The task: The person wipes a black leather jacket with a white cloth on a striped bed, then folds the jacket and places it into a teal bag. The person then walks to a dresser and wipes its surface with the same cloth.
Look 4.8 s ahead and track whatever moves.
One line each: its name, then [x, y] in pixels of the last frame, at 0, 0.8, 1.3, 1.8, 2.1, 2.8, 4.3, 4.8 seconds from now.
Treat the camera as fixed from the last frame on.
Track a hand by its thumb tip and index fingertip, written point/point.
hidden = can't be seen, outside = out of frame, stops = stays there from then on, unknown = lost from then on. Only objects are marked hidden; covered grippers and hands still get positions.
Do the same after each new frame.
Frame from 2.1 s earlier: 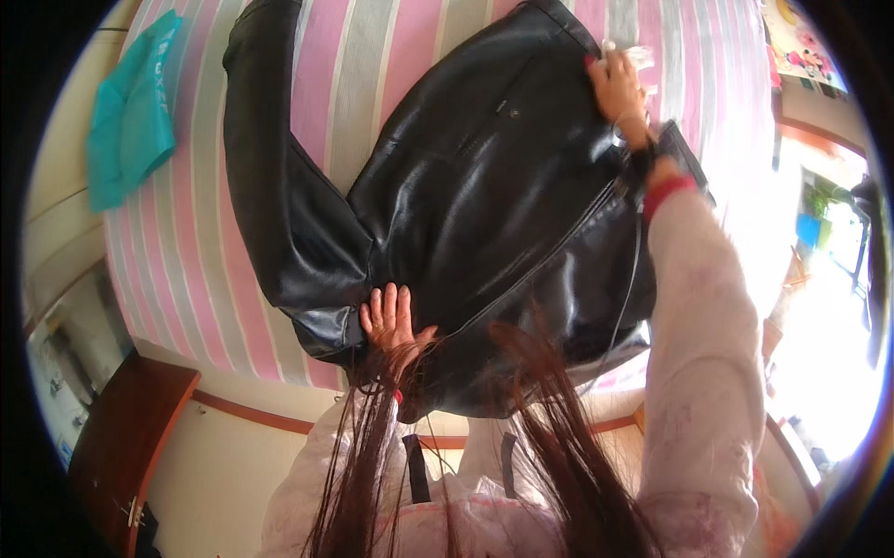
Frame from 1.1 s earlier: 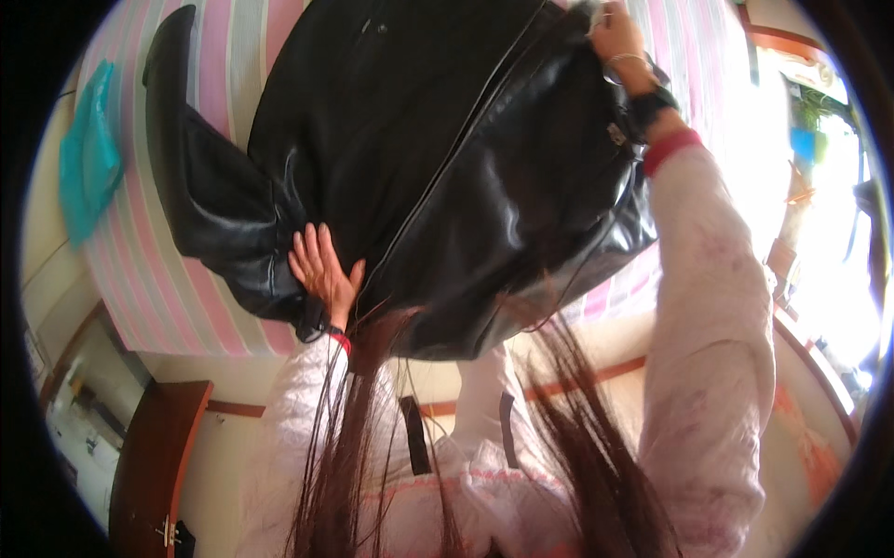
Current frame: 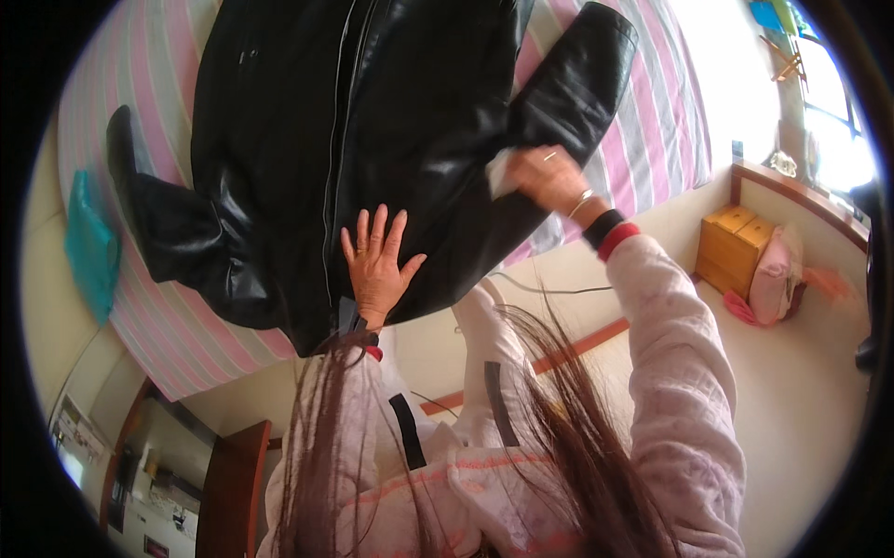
white cloth: [500, 172] [650, 140] [530, 53] [457, 38] outside [335, 12] [451, 283] [448, 257]
left hand: [415, 255]/[394, 213] [389, 230]/[361, 202] [325, 166]/[318, 165] [410, 153]/[385, 110] [414, 166]/[389, 125] [416, 173]/[390, 131] [408, 157]/[386, 117] [343, 215]/[334, 188]
right hand: [539, 178]/[522, 168] [650, 139]/[643, 134] [512, 56]/[528, 55] [469, 76]/[455, 52] [479, 36]/[465, 17] [384, 30]/[384, 24] [473, 284]/[467, 287] [441, 291]/[434, 284]

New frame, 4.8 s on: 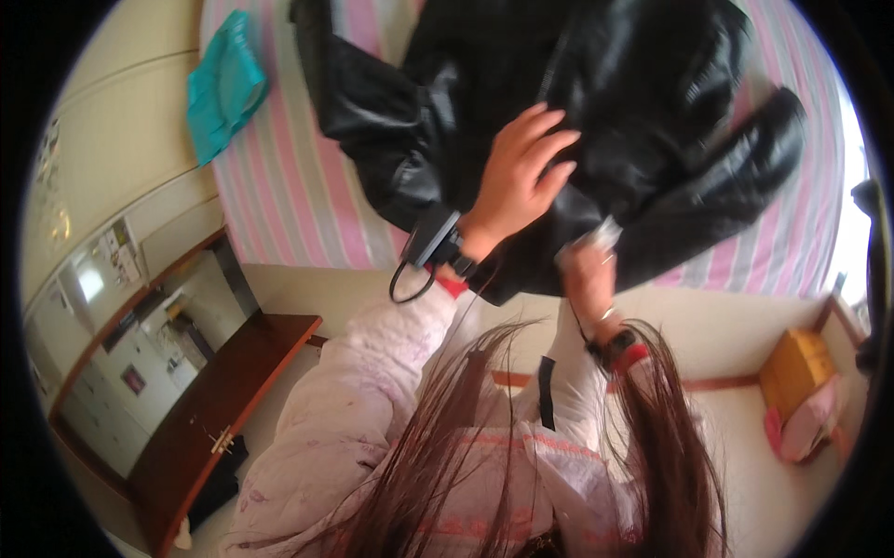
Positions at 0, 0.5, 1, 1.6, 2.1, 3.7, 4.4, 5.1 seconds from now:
black leather jacket: [559, 112] [559, 112] [530, 90] [547, 98] stops
white cloth: [598, 237] [468, 93] [488, 99] [433, 115] [299, 43] [449, 193] [533, 39] [588, 153]
left hand: [554, 159]/[558, 132] [296, 58]/[303, 70] [273, 46]/[278, 34] [394, 112]/[346, 93] [405, 119]/[361, 103] [378, 105]/[342, 90] [540, 148]/[527, 103] [528, 152]/[513, 105]
right hand: [578, 264]/[576, 255] [468, 132]/[459, 106] [479, 133]/[467, 98] [446, 131]/[418, 112] [314, 40]/[290, 37] [477, 205]/[454, 191] [591, 19]/[584, 0] [610, 168]/[599, 154]

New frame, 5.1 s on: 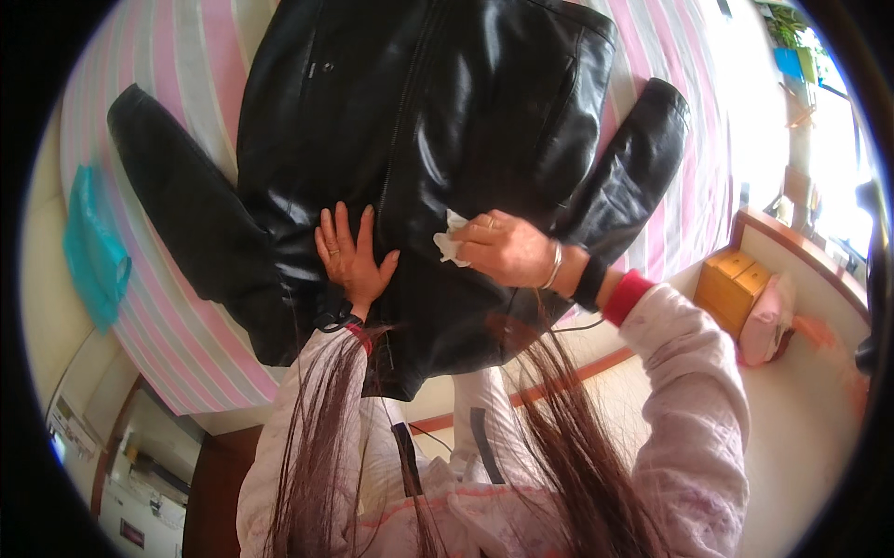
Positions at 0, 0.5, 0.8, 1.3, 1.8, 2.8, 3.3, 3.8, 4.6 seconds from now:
black leather jacket: [405, 174] [405, 174] [405, 174] [405, 174] [405, 174] [405, 174] [405, 174] [438, 184] hidden
white cloth: [453, 239] [431, 307] [468, 256] [472, 318] [501, 311] [679, 131] [511, 328] [578, 265] hidden
left hand: [395, 248]/[365, 207] [389, 241]/[361, 201] [392, 230]/[366, 193] [420, 263]/[411, 226] [443, 330]/[452, 294] [417, 349]/[411, 311] [436, 341]/[437, 302] [362, 332]/[348, 316] unknown
right hand: [479, 246]/[464, 237] [448, 332]/[430, 323] [467, 291]/[450, 282] [481, 326]/[472, 327] [513, 310]/[513, 299] [683, 131]/[685, 124] [531, 326]/[526, 319] [593, 247]/[593, 239] unknown

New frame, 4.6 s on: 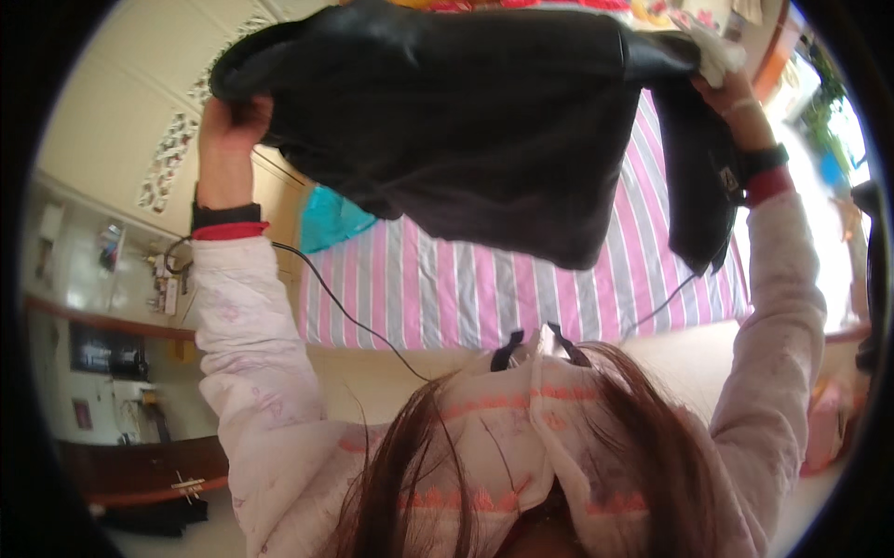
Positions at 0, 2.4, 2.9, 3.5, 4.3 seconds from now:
black leather jacket: [468, 126] [570, 290] [570, 290] [548, 279] [549, 295]
white cloth: [714, 53] [619, 435] [649, 429] [527, 356] [559, 352]
left hand: [229, 69]/[242, 54] [403, 267]/[404, 272] [539, 402]/[546, 369] [552, 431]/[550, 423] [494, 284]/[494, 260]
right hand: [707, 48]/[699, 37] [631, 425]/[629, 422] [664, 425]/[654, 425] [536, 342]/[537, 310] [573, 365]/[566, 354]

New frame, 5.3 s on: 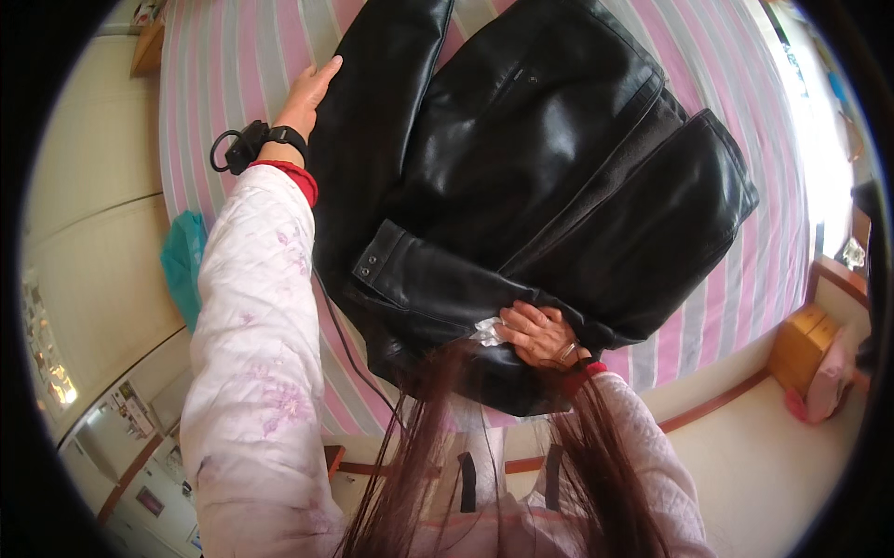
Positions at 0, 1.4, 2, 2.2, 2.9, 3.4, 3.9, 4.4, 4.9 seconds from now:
black leather jacket: [524, 216] [531, 215] [531, 215] [531, 215] [531, 215] [531, 215] [531, 215] [543, 216] [535, 215]
white cloth: [489, 332] [584, 269] [656, 149] [633, 146] [597, 121] [573, 51] [719, 66] [669, 84] [694, 79]
left hand: [341, 57]/[337, 66] [524, 321]/[518, 288] [522, 324]/[517, 293] [542, 303]/[534, 282] [521, 263]/[512, 242] [528, 270]/[514, 237] stops
right hand: [521, 342]/[498, 328] [628, 273]/[617, 259] [661, 175]/[651, 151] [648, 170]/[636, 142] [597, 153]/[591, 119] [573, 87]/[556, 67] [725, 76]/[722, 59] [659, 88]/[670, 76] [672, 99]/[667, 81]

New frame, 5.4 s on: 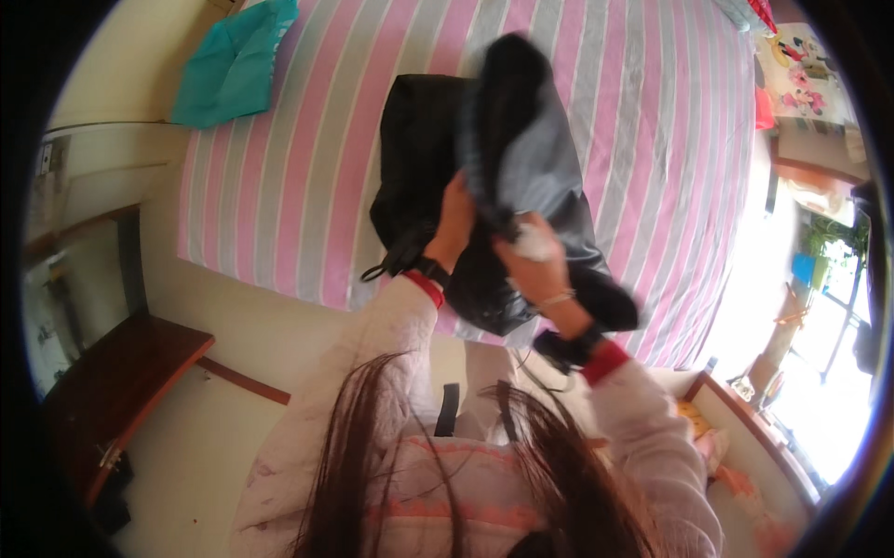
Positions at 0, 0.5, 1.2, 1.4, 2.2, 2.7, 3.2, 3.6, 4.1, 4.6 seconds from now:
black leather jacket: [496, 188] [486, 205] [466, 215] [462, 226] [454, 198] [475, 199] [471, 205] [462, 218] [485, 238] [485, 247]
white cloth: [531, 243] [531, 347] [512, 366] [519, 361] [542, 344] [613, 225] [612, 235] [612, 244] stops
left hand: [475, 183]/[483, 173] [416, 225]/[434, 226] [416, 254]/[422, 254] [424, 250]/[427, 238] [404, 204]/[377, 204] [409, 228]/[399, 234] [395, 223]/[361, 223] [488, 220]/[499, 186] [499, 281]/[513, 252] [403, 301]/[410, 304]
right hand: [499, 240]/[516, 224] [539, 354]/[539, 331] [533, 337]/[513, 327] [543, 356]/[522, 334] [554, 333]/[546, 331] [592, 224]/[613, 207] [568, 189]/[568, 175] [552, 319]/[543, 312] [569, 348]/[552, 333] [486, 244]/[485, 235]

